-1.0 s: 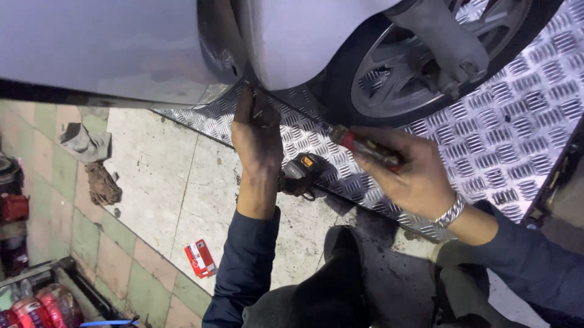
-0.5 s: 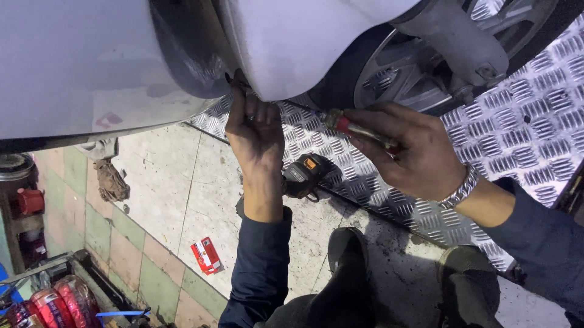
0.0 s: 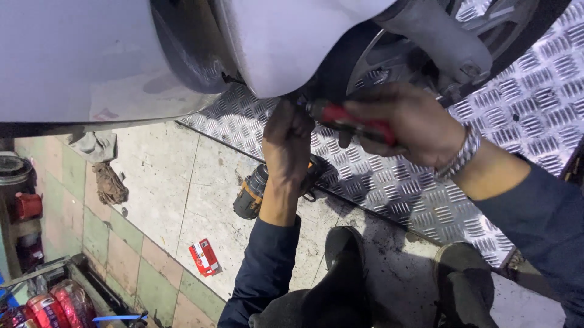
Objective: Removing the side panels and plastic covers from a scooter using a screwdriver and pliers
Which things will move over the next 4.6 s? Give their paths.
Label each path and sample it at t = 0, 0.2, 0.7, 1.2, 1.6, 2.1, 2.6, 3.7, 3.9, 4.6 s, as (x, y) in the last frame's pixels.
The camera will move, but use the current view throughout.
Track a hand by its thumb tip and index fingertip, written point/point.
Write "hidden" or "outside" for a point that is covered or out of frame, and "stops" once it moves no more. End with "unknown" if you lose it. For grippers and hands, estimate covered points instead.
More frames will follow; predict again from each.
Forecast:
red-handled screwdriver: (319, 110) (319, 109) (325, 106) (324, 101) (321, 100) (322, 102) (319, 104) (318, 103) (314, 103) (318, 98)
left hand: (287, 105)/(283, 128) (286, 106)/(280, 128) (289, 97)/(289, 104) (289, 91)/(292, 94) (289, 89)/(290, 104) (292, 92)/(287, 104) (289, 94)/(282, 114) (292, 99)/(291, 120) (291, 98)/(287, 124) (295, 96)/(294, 104)
right hand: (348, 110)/(337, 125) (353, 98)/(348, 122) (382, 121)/(374, 118) (397, 96)/(385, 117) (390, 94)/(394, 124) (386, 105)/(388, 115) (385, 109)/(384, 117) (375, 118)/(374, 98) (370, 109)/(374, 103) (370, 94)/(362, 127)

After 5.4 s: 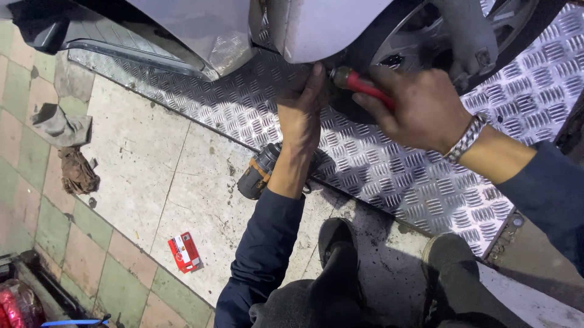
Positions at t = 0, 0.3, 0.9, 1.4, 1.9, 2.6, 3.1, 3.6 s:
red-handled screwdriver: (344, 77) (341, 87) (341, 75) (371, 109) (407, 170) (397, 177) (394, 179) (356, 120)
left hand: (320, 68)/(323, 59) (322, 62)/(319, 66) (317, 73)/(320, 65) (326, 129)/(328, 123) (335, 119)/(332, 115) (304, 109)/(314, 110) (306, 108)/(316, 107) (308, 56)/(322, 44)
right hand: (358, 100)/(368, 85) (355, 102)/(366, 115) (358, 91)/(362, 67) (400, 106)/(393, 134) (439, 177)/(424, 190) (423, 184)/(408, 182) (421, 183)/(409, 196) (377, 158)/(365, 134)

